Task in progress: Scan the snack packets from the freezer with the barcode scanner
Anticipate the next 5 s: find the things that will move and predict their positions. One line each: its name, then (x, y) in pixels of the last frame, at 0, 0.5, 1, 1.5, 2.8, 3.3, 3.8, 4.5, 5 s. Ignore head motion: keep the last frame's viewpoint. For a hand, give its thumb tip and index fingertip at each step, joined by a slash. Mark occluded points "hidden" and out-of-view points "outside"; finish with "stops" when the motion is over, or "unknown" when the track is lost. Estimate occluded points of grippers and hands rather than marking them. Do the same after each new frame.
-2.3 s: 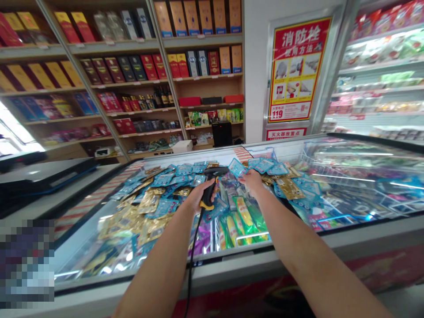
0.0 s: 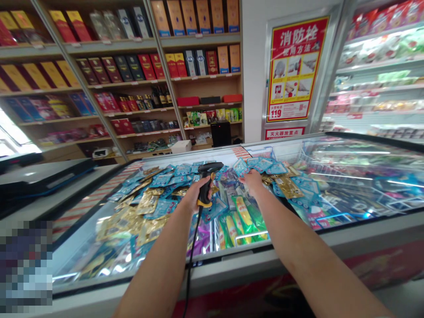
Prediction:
black and yellow barcode scanner: (206, 182) (206, 182) (205, 181) (191, 179) (202, 182) (208, 186) stops
blue snack packet: (241, 168) (253, 164) (258, 163) hidden hidden hidden hidden hidden hidden
blue snack packet: hidden hidden hidden (204, 181) (233, 169) (233, 172) stops
left hand: (211, 177)/(212, 186) (209, 177)/(212, 182) (209, 177)/(211, 181) (193, 173)/(197, 175) (206, 177)/(207, 181) (215, 181)/(216, 186) stops
right hand: (242, 174)/(243, 172) (250, 167)/(253, 167) (268, 164)/(267, 167) (256, 164)/(258, 167) (241, 171)/(239, 168) (239, 177)/(239, 177) stops

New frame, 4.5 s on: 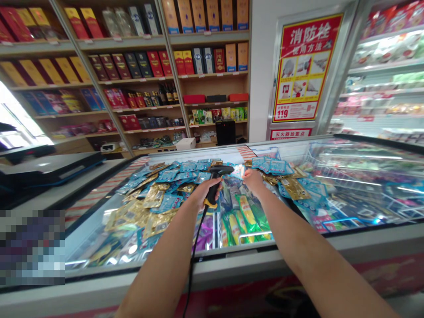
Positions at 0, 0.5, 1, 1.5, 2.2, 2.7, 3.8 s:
black and yellow barcode scanner: (215, 184) (215, 183) (214, 182) (213, 180) (209, 179) (204, 177) (198, 175)
blue snack packet: (238, 172) (238, 172) (237, 172) (245, 166) (267, 162) (267, 163) hidden
left hand: (222, 180)/(223, 183) (221, 179)/(222, 184) (220, 177)/(222, 181) (218, 176)/(219, 183) (213, 174)/(217, 176) (208, 172)/(210, 174) (201, 169)/(205, 171)
right hand: (244, 177)/(242, 178) (244, 177)/(243, 178) (244, 177)/(243, 178) (248, 171)/(248, 168) (269, 164)/(272, 161) (233, 178)/(231, 177) (225, 204)/(222, 188)

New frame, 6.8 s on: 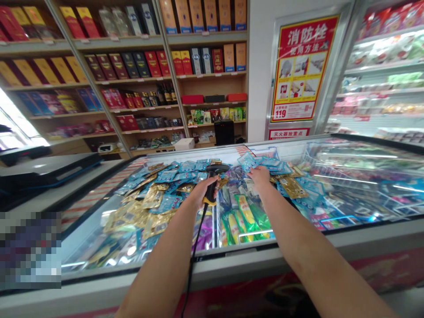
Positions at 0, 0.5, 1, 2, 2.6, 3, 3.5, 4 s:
black and yellow barcode scanner: (212, 183) (212, 182) (212, 183) (204, 178) (205, 178) (206, 178) (207, 179) (209, 181)
blue snack packet: (250, 163) (266, 162) (267, 163) (267, 163) hidden hidden hidden hidden
gold snack packet: hidden hidden hidden (215, 188) (226, 185) (228, 183) (232, 178) (238, 169)
left hand: (219, 177)/(220, 180) (218, 177)/(218, 183) (218, 177)/(218, 183) (208, 173)/(210, 176) (210, 173)/(211, 180) (210, 174)/(211, 180) (211, 174)/(212, 179) (215, 176)/(215, 183)
right hand: (249, 168)/(253, 169) (268, 165)/(271, 164) (265, 167)/(266, 165) (223, 188)/(217, 183) (236, 179)/(238, 180) (232, 186)/(235, 175) (238, 183)/(242, 175) (247, 173)/(245, 168)

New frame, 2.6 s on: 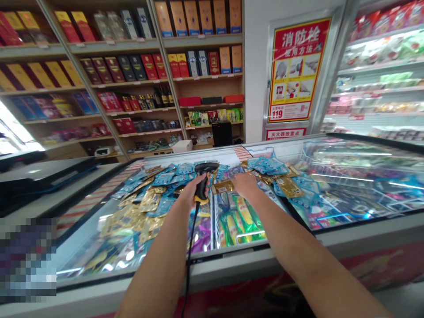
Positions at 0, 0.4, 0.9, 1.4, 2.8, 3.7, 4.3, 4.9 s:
gold snack packet: (224, 186) (226, 185) (230, 179) (236, 170) (238, 169) (241, 167) (273, 162) (294, 178)
right hand: (233, 180)/(235, 182) (230, 187)/(233, 177) (235, 184)/(239, 176) (244, 174)/(242, 169) (246, 174)/(244, 169) (245, 172)/(244, 169) (269, 164)/(271, 164) (273, 170)/(272, 167)

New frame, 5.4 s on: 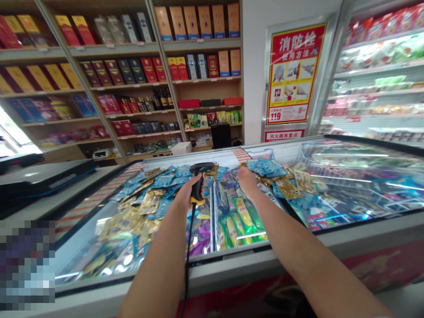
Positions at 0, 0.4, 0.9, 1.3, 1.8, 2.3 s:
black and yellow barcode scanner: (198, 181) (187, 180) (155, 191) (94, 248) (98, 246) (155, 220)
left hand: (202, 176)/(204, 179) (195, 174)/(192, 179) (163, 188)/(162, 194) (102, 241)/(107, 239) (102, 242)/(113, 244) (155, 220)/(159, 211)
right hand: (239, 174)/(238, 173) (229, 184)/(225, 184) (228, 186)/(226, 186) (182, 222)/(179, 211) (172, 222)/(172, 211) (160, 267)/(157, 240)

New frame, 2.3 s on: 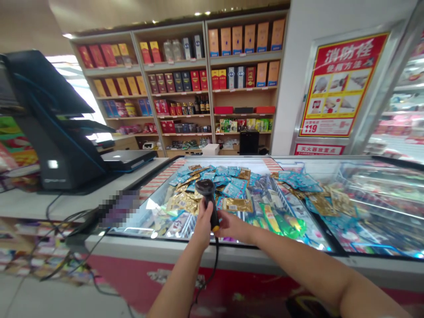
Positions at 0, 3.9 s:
black and yellow barcode scanner: (209, 203) (226, 208)
right hand: (214, 237)/(209, 218) (216, 235)/(219, 216)

